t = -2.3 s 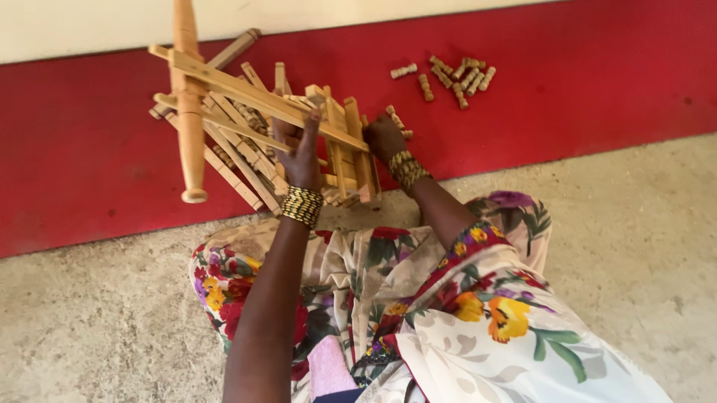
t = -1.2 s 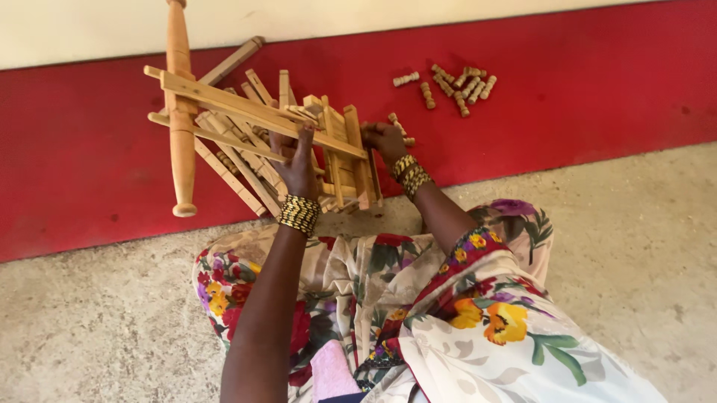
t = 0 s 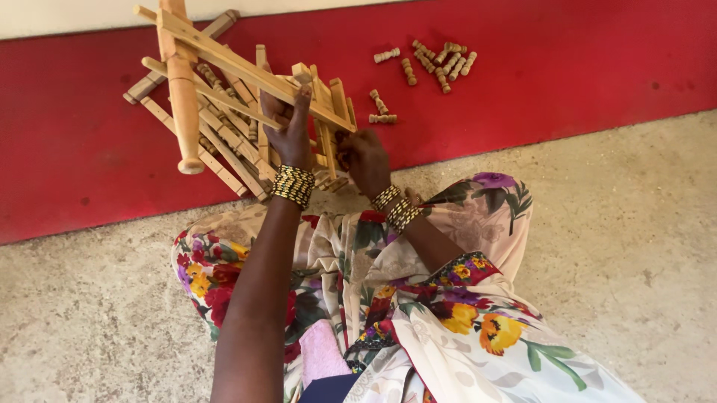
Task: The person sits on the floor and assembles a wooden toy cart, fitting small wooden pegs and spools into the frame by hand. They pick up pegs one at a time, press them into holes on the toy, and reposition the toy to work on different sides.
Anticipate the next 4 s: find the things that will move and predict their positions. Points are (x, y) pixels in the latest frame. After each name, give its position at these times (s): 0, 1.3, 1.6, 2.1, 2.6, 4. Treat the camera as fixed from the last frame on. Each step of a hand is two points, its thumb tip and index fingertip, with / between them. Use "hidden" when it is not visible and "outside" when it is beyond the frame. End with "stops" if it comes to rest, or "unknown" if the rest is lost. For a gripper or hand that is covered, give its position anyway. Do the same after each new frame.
right hand: (351, 151)/(345, 143) (345, 153)/(343, 136) (354, 151)/(349, 133) (353, 158)/(344, 138) (358, 142)/(355, 136) (357, 169)/(343, 135)

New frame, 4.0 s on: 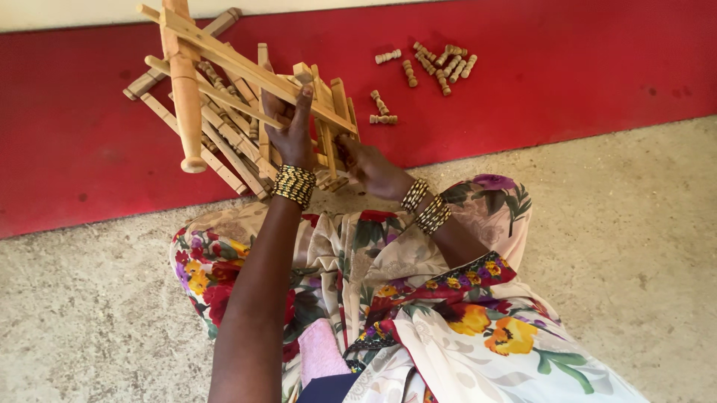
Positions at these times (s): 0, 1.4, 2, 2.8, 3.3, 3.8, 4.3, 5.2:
wooden toy cart frame: (274, 92) (286, 90) (302, 83) (323, 77) (318, 85) (318, 64) (313, 78) (327, 78)
small orange-brown rag: hidden hidden (358, 116) (326, 28) (352, 101) (344, 117) (335, 131) (348, 88)
left hand: (307, 92)/(273, 76) (317, 92)/(283, 75) (323, 97)/(304, 66) (307, 58)/outside (303, 78)/(266, 3) (329, 51)/outside (302, 60)/outside (330, 78)/(297, 6)
right hand: (356, 169)/(342, 135) (344, 141)/(346, 127) (356, 110)/(355, 102) (327, 39)/(332, 5) (354, 109)/(352, 96) (314, 86)/(320, 57) (341, 134)/(338, 116) (351, 91)/(349, 78)

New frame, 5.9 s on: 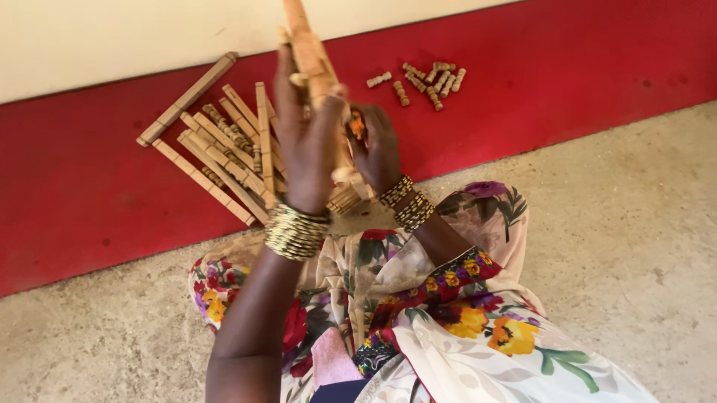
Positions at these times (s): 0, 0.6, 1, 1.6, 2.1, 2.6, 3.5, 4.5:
wooden toy cart frame: (330, 106) (346, 122) (372, 119) (355, 125) (344, 91) (332, 102) (335, 100) (337, 96)
small orange-brown rag: (356, 125) (367, 118) (405, 102) hidden hidden (331, 76) (328, 129) (335, 148)
left hand: (340, 90)/(290, 43) (271, 86)/(187, 59) (297, 90)/(273, 62) (324, 112)/(303, 84) (306, 78)/(299, 65) (304, 79)/(300, 61) (301, 77)/(297, 59) (298, 77)/(291, 55)
right hand: (348, 125)/(353, 104) (355, 112)/(353, 107) (391, 98)/(373, 76) (366, 72)/(354, 48) (357, 21)/outside (339, 83)/(336, 71) (339, 125)/(336, 119) (341, 145)/(334, 138)

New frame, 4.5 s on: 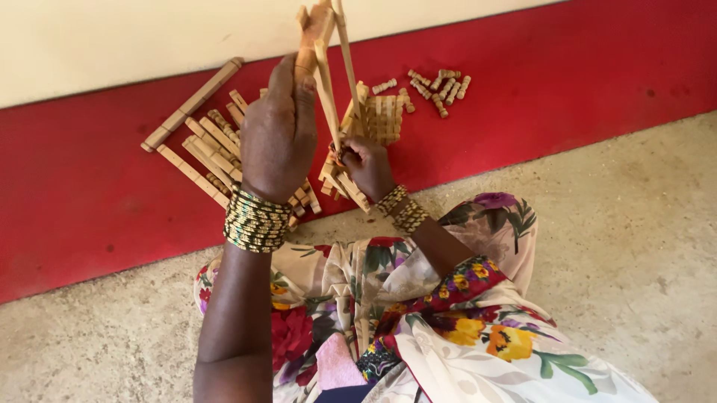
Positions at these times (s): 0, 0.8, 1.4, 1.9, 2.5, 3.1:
wooden toy cart frame: (342, 103) (341, 104) (340, 101) (341, 106) (337, 101) (324, 105)
small orange-brown rag: (338, 153) (360, 110) (337, 120) (341, 124) (345, 128) (337, 97)
left hand: (304, 84)/(297, 62) (309, 86)/(303, 62) (310, 87)/(300, 59) (317, 89)/(305, 62) (302, 88)/(294, 62) (284, 88)/(274, 62)
right hand: (344, 150)/(337, 143) (363, 104)/(357, 95) (336, 113)/(333, 110) (361, 92)/(350, 67) (347, 118)/(343, 115) (344, 88)/(339, 77)

